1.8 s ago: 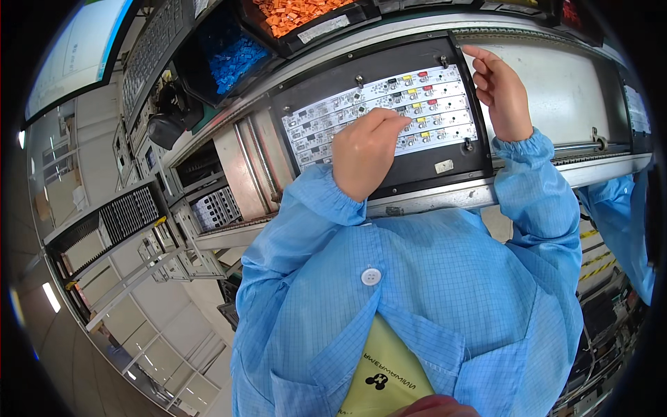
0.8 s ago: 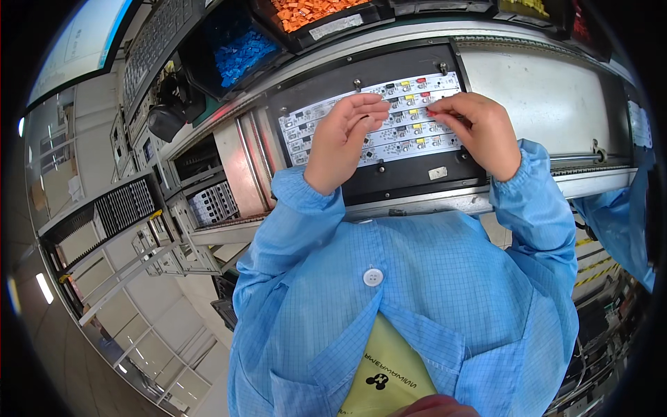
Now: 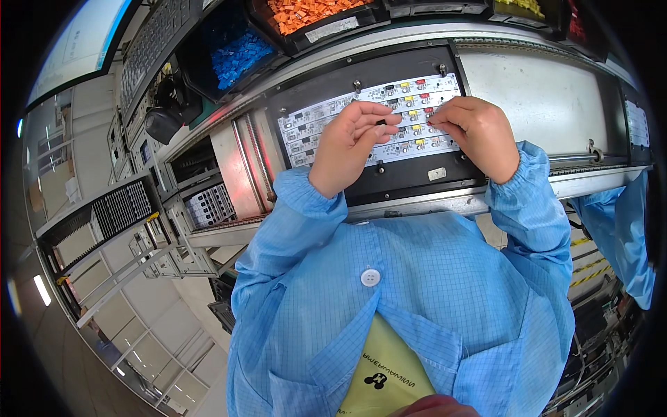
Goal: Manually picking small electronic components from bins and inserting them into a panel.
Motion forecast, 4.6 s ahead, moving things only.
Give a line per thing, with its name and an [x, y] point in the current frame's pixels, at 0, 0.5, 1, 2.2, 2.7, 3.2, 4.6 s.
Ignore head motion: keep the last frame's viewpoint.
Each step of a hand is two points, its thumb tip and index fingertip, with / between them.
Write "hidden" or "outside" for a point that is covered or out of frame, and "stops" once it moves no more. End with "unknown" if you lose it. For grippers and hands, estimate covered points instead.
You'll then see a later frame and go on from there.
small black component: [381, 122] [382, 127] [383, 124] [405, 141] [410, 141] [410, 142] [406, 145]
left hand: [379, 127]/[389, 112] [381, 135]/[390, 125] [383, 134]/[385, 120] [401, 146]/[405, 142] [404, 144]/[409, 141] [400, 160]/[413, 139] [243, 42]/[252, 28]
right hand: [443, 125]/[438, 118] [462, 138]/[444, 121] [442, 164]/[432, 130] unknown

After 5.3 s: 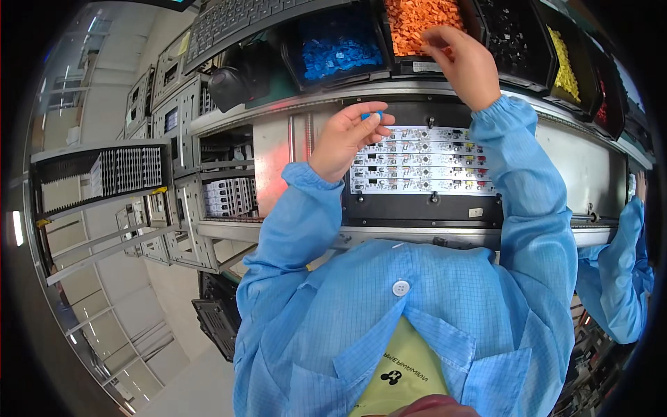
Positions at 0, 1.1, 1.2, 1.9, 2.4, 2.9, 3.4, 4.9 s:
small blue component: [370, 116] [391, 126] [391, 128] [402, 133] stops
small orange component: [425, 40] [405, 127] [405, 128] [415, 133] stops
small blue component: hidden hidden hidden [367, 133] [381, 133] [388, 139] [390, 141] [405, 144]
small orange component: hidden hidden hidden [421, 35] [413, 69] [404, 141] [405, 142] [418, 144]
left hand: [376, 116]/[383, 109] [386, 130]/[387, 122] [387, 131]/[388, 125] [372, 136]/[385, 119] [378, 135]/[383, 126] [383, 139]/[386, 134] [383, 145]/[383, 137] [337, 65]/[336, 56]
right hand: [425, 49]/[426, 38] [416, 135]/[410, 129] [417, 142]/[408, 132] [429, 41]/[426, 39] [423, 75]/[420, 65] [412, 142]/[409, 135] [414, 143]/[412, 138] [419, 60]/[417, 54]

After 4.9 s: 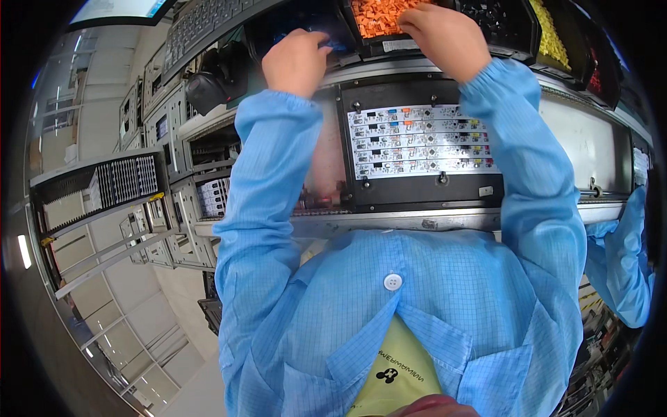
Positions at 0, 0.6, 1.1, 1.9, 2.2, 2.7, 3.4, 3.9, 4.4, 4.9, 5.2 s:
small blue component: hidden hidden [384, 128] [401, 136] [404, 135] [420, 134] stops
small orange component: hidden [398, 38] [425, 118] [425, 124] [421, 128] [417, 134] [437, 133] stops
small blue component: hidden hidden hidden hidden hidden hidden [341, 57] [401, 125] [413, 144] stops
left hand: [324, 49]/[322, 40] [324, 55]/[322, 53] [381, 136]/[386, 126] [398, 138]/[400, 136] [398, 142]/[405, 140] [318, 39]/[314, 24] [339, 63]/[344, 50] [398, 127]/[401, 118] [407, 149]/[407, 142] [412, 154]/[414, 148] [410, 149]/[412, 146]
right hand: [409, 34]/[407, 28] [401, 44]/[410, 41] [432, 114]/[427, 120] [427, 129]/[420, 119] [425, 133]/[421, 124] [424, 137]/[422, 132] [445, 141]/[428, 129] [438, 139]/[427, 129] [445, 126]/[433, 124] [446, 152]/[445, 139] [446, 141]/[448, 131]

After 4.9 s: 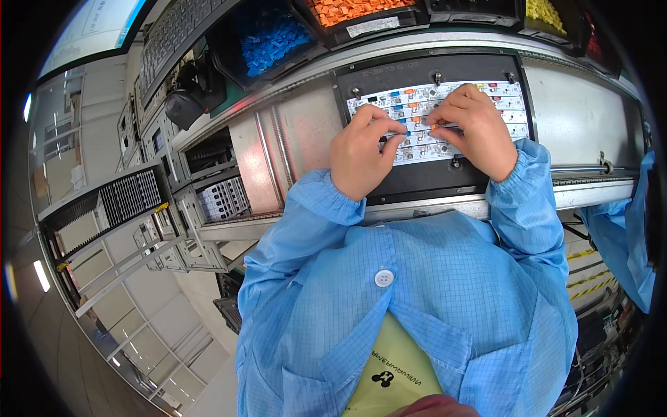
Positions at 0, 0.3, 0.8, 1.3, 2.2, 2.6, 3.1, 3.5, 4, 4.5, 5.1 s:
small blue component: [403, 133] [402, 128] [417, 131] stops
small orange component: [434, 126] [429, 113] [446, 106] [430, 108] [428, 122] [426, 126] [428, 126] [434, 127] stops
small blue component: hidden hidden hidden [289, 35] [364, 101] [364, 100] [365, 104] [369, 104] [383, 131] [419, 141] [423, 141]
small orange component: hidden hidden hidden hidden hidden hidden hidden hidden hidden [436, 80] [446, 119]
left hand: [401, 139]/[401, 133] [398, 135]/[399, 131] [295, 43]/[290, 38] [288, 33]/[286, 27] [360, 105]/[363, 96] [360, 106]/[362, 89] [362, 109]/[370, 96] [368, 109]/[373, 99] [376, 134]/[377, 124] [415, 145]/[416, 141] [417, 145]/[421, 142]
right hand: [438, 134]/[435, 120] [437, 122]/[438, 111] [436, 113]/[438, 103] [426, 106]/[426, 98] [435, 124]/[437, 118] [431, 129]/[432, 124] [437, 128]/[436, 125] [443, 138]/[433, 122] outside [445, 87]/[439, 75] [454, 127]/[453, 118]

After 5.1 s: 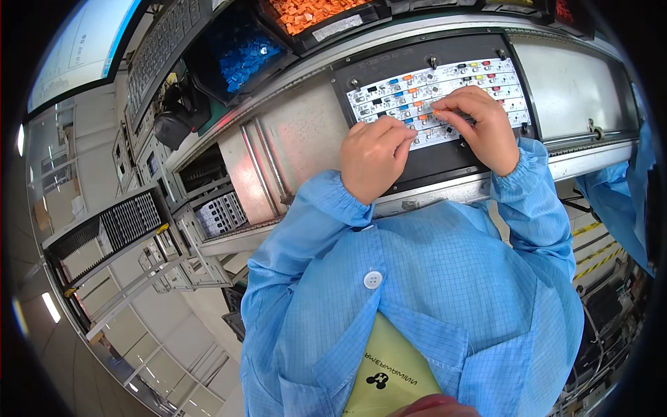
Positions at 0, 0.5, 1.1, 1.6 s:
small orange component: [434, 109] [426, 130] [430, 130] [433, 130]
left hand: [408, 141]/[411, 137] [398, 149]/[403, 137] [363, 142]/[364, 136] [349, 137]/[347, 125]
right hand: [443, 117]/[441, 107] [438, 133]/[435, 126] [440, 133]/[438, 126] [453, 145]/[438, 131]

